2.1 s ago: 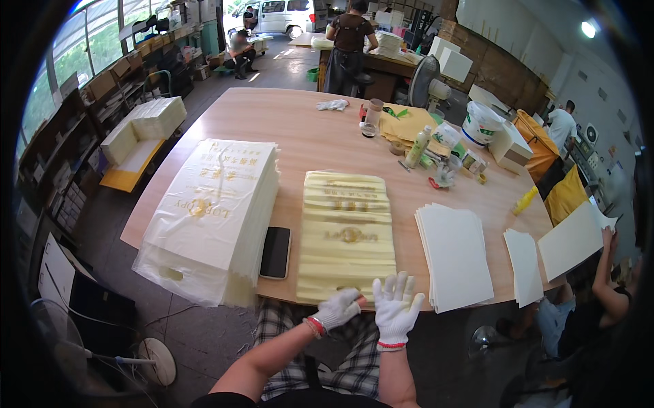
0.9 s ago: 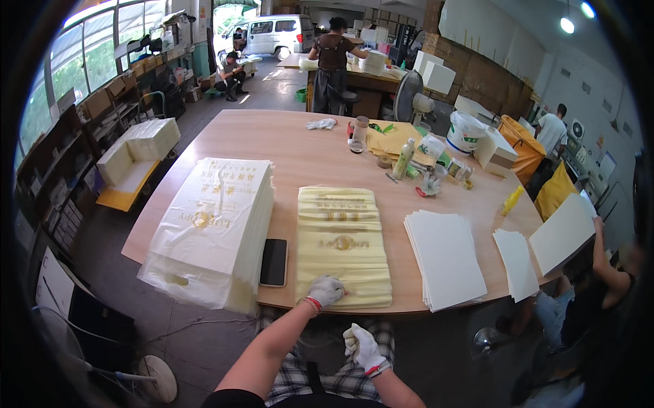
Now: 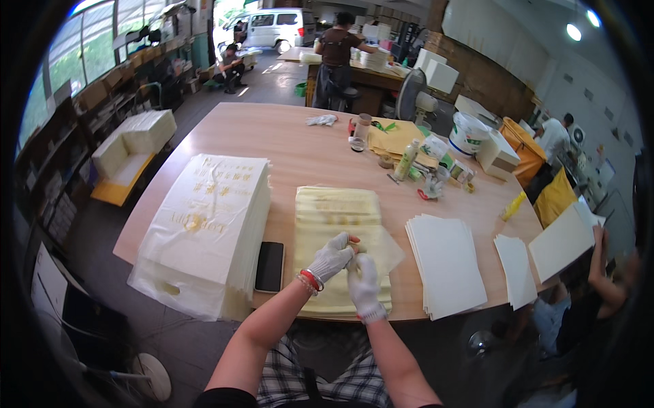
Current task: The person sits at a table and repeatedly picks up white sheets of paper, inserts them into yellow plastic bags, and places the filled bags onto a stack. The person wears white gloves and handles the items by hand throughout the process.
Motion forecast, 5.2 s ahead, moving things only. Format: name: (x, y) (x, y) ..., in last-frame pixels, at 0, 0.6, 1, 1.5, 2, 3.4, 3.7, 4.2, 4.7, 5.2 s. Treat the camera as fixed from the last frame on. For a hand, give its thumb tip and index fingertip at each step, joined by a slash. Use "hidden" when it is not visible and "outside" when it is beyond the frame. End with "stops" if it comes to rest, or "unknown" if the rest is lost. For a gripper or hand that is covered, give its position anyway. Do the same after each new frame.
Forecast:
yellow plastic bag: (345, 245) (338, 262) (334, 257) (334, 257) (337, 257) (335, 341) (342, 320) (278, 254) (196, 224) (195, 225)
white paper sheet: (448, 264) (448, 264) (453, 261) (406, 323) (427, 312) (336, 343) (343, 311) (279, 247) (201, 213) hidden
left hand: (355, 249)/(356, 243) (340, 318)/(340, 303) (403, 357)/(404, 352) (373, 351)/(378, 333) (341, 283)/(329, 253) (277, 395)/(280, 382) (284, 383)/(287, 379) (230, 331)/(229, 329) (168, 301)/(172, 302) (340, 301)/(335, 295)
right hand: (348, 270)/(351, 260) (424, 320)/(444, 297) (445, 303)/(448, 297) (429, 341)/(420, 335) (404, 353)/(418, 337) (371, 386)/(379, 365) (386, 389)/(392, 373) (316, 325)/(312, 314) (250, 317)/(244, 314) (354, 352)/(347, 349)

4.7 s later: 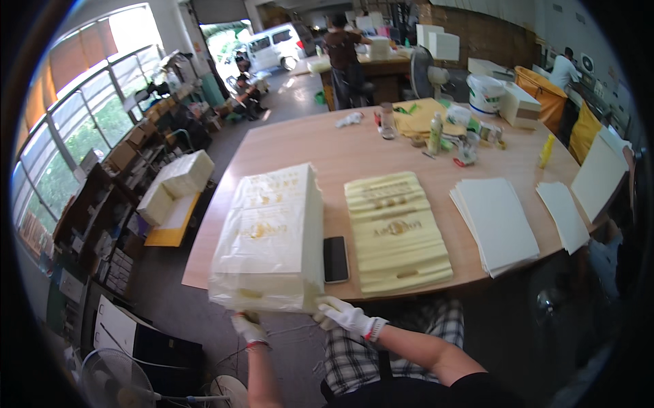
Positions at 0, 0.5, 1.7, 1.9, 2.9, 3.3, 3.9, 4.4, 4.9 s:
yellow plastic bag: (396, 231) (396, 231) (400, 216) (401, 217) (406, 229) (406, 229) (395, 226) (396, 203) (382, 248)
white paper sheet: (496, 222) (496, 222) (496, 222) (496, 222) (509, 216) (479, 284) (447, 266) (424, 285) (421, 277)
left hand: (247, 309)/(252, 309) (409, 278)/(404, 273) (389, 228)/(392, 230) (402, 222)/(401, 220) (450, 295)/(453, 289) (440, 307)/(444, 294) (402, 229)/(390, 206) (396, 220)/(393, 205) (443, 253)/(440, 245)
right hand: (328, 305)/(322, 304) (428, 325)/(422, 324) (424, 263)/(431, 264) (421, 258)/(430, 249) (500, 257)/(502, 251) (498, 298)/(491, 294) (462, 310)/(464, 297) (441, 307)/(451, 301) (447, 299)/(448, 290)

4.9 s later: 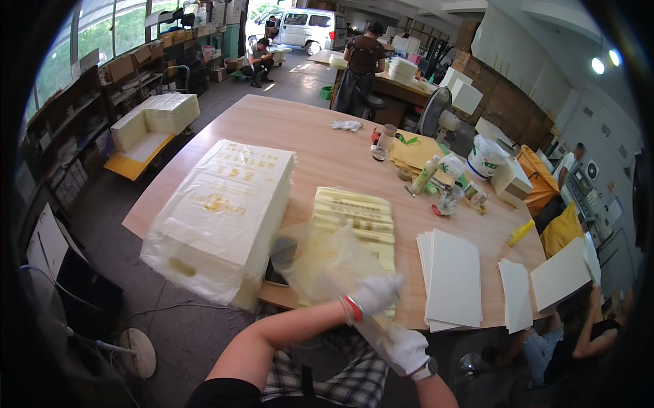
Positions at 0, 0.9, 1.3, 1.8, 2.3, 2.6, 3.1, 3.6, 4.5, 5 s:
yellow plastic bag: (329, 265) (358, 270) (333, 344) (344, 316) (214, 200) (221, 209) (214, 205) stops
yellow plastic bag: (356, 224) (356, 224) (356, 224) (356, 224) (356, 224) (356, 224) (356, 224) (356, 251) (359, 254) (367, 252)
white paper sheet: (363, 311) (345, 326) (336, 344) (349, 308) (218, 194) (227, 199) hidden hidden hidden hidden
left hand: (388, 292)/(389, 283) (306, 306)/(304, 301) (276, 394)/(277, 385) (297, 356)/(301, 354) (150, 225)/(155, 224) (163, 274)/(168, 277) (348, 311)/(342, 303) (341, 300)/(339, 301) (356, 260)/(359, 244) (353, 291)/(365, 279)
right hand: (380, 338)/(383, 329) (384, 337)/(399, 313) (356, 406)/(365, 390) (395, 359)/(393, 353) (239, 272)/(233, 276) (247, 312)/(241, 310) (345, 353)/(339, 350) (347, 337)/(341, 333) (334, 288)/(338, 282) (426, 316)/(444, 299)

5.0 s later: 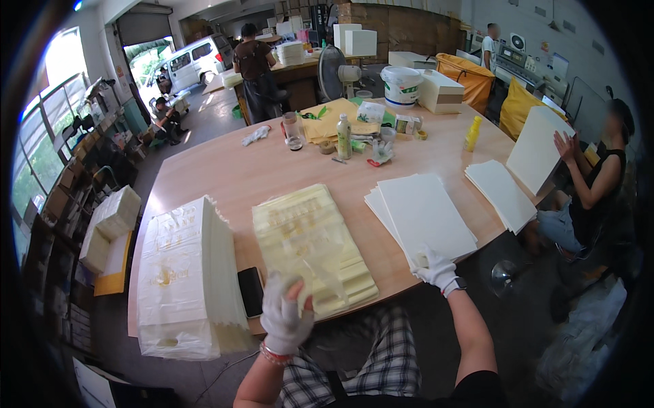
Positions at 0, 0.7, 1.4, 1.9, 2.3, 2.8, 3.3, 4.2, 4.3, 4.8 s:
yellow plastic bag: (307, 250) (302, 257) (304, 260) (306, 257) (314, 252) (306, 250) (306, 243) (320, 312) (321, 315) (325, 319)
white paper sheet: (425, 216) (398, 303) (413, 293) (391, 284) (387, 325) (347, 306) (326, 297) (319, 314) (320, 319) (324, 313)
left hand: (305, 295)/(301, 282) (377, 325)/(377, 304) (338, 305)/(332, 297) (336, 274)/(338, 271) (323, 256)/(325, 247) (323, 256)/(321, 243) (338, 304)/(341, 288) (296, 358)/(291, 349) (295, 356)/(292, 347) (309, 369)/(313, 365)
right hand: (417, 267)/(425, 242) (430, 306)/(427, 294) (417, 324)/(421, 306) (410, 325)/(411, 309) (426, 344)/(423, 330) (386, 323)/(382, 312) (369, 272)/(370, 258) (383, 340)/(394, 318) (388, 341)/(397, 321) (412, 329)/(406, 324)

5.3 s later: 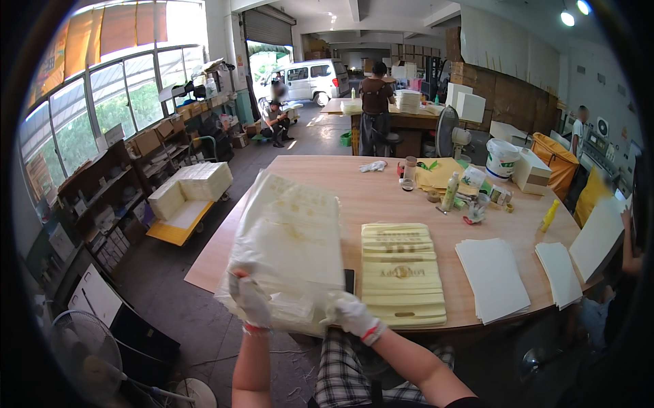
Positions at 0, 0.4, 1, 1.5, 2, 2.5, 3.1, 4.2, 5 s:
yellow plastic bag: (288, 245) (272, 256) (277, 249) stops
yellow plastic bag: (402, 273) (402, 273) (402, 273) (402, 273) (402, 269) (404, 265) (414, 267) (402, 274) (405, 270)
white paper sheet: (289, 238) (274, 246) hidden hidden hidden hidden hidden hidden hidden
white paper sheet: (493, 277) (493, 277) (493, 277) (493, 277) (493, 277) (493, 277) (493, 277) (472, 309) (415, 310)
left hand: (246, 280)/(246, 275) (236, 328)/(238, 330) (230, 202)/(225, 193) (401, 319)/(397, 319) (403, 308)/(395, 311) (408, 279)/(408, 273) (399, 298)/(402, 277) (432, 355)/(437, 329) (436, 317)/(440, 304)
right hand: (334, 303)/(324, 299) (328, 339)/(320, 336) (427, 358)/(420, 357) (427, 366)/(420, 365) (409, 308)/(403, 307) (395, 296)/(397, 292) (475, 326)/(490, 307) (452, 343)/(452, 336) (445, 321)/(456, 309)

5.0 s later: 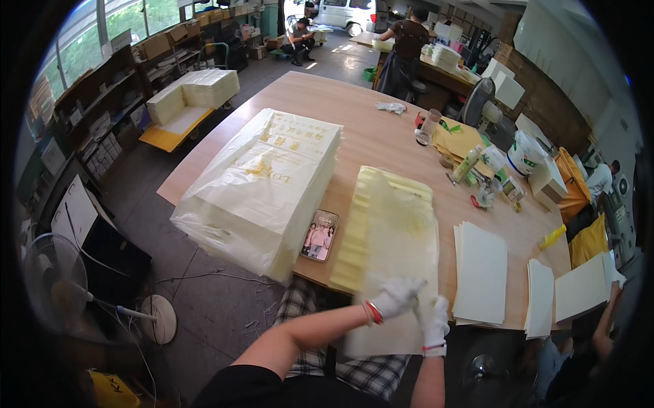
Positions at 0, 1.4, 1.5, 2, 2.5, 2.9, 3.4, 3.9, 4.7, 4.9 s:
yellow plastic bag: (401, 235) (373, 300) (373, 299) (314, 188) (260, 173) stops
white paper sheet: (396, 280) (378, 291) (377, 292) (317, 181) (265, 167) hidden hidden hidden hidden hidden
left hand: (416, 301)/(425, 288) (298, 347)/(302, 345) (310, 347)/(313, 347) (230, 233)/(233, 238) (253, 279)/(254, 276) (380, 338)/(394, 315) (390, 341)/(407, 324) (397, 348)/(410, 326) (399, 345)/(408, 331) (384, 296)/(384, 287)
right hand: (423, 306)/(438, 297) (390, 380)/(395, 367) (399, 376)/(400, 365) (337, 273)/(336, 258) (325, 288)/(327, 283) (351, 312)/(351, 308) (362, 321)/(361, 318) (364, 324)/(363, 320) (367, 325)/(363, 322) (360, 338)/(359, 333)

